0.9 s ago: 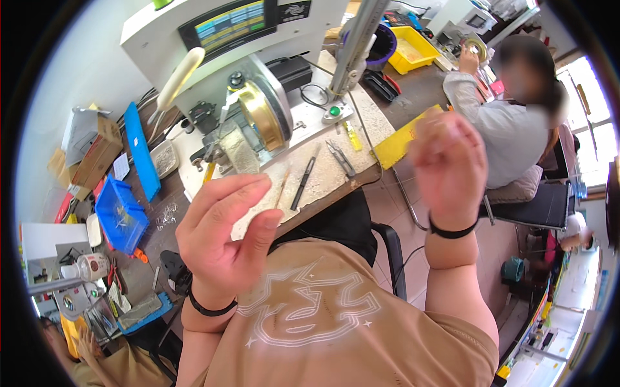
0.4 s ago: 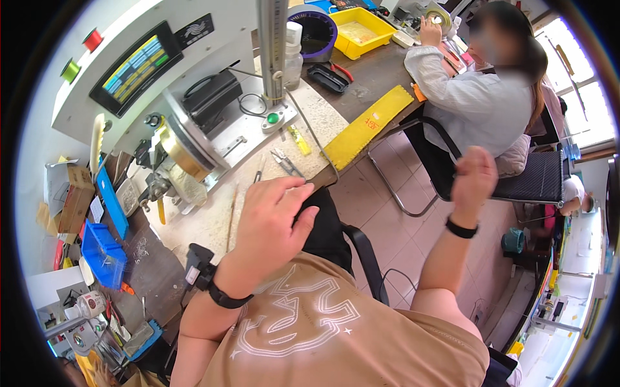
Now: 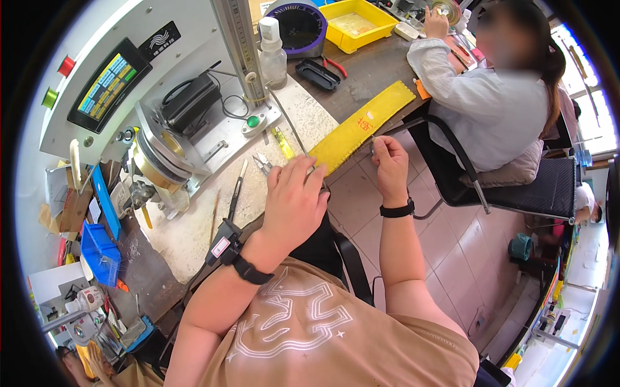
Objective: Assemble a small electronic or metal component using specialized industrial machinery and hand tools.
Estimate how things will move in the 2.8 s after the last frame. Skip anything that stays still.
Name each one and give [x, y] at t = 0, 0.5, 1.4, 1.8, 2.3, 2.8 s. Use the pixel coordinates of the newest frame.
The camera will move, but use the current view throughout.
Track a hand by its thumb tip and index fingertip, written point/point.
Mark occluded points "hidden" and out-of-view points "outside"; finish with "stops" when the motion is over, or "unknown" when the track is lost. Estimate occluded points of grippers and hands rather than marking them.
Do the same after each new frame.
left hand: [324, 199]/[325, 168] [319, 178]/[318, 151] [349, 177]/[356, 141] [351, 179]/[358, 143] [347, 176]/[357, 142] [290, 208]/[293, 169]
right hand: [377, 140]/[374, 140] [367, 144]/[364, 146] [362, 147]/[359, 149] [362, 148]/[361, 152] [364, 150]/[365, 152] [404, 161]/[404, 161]

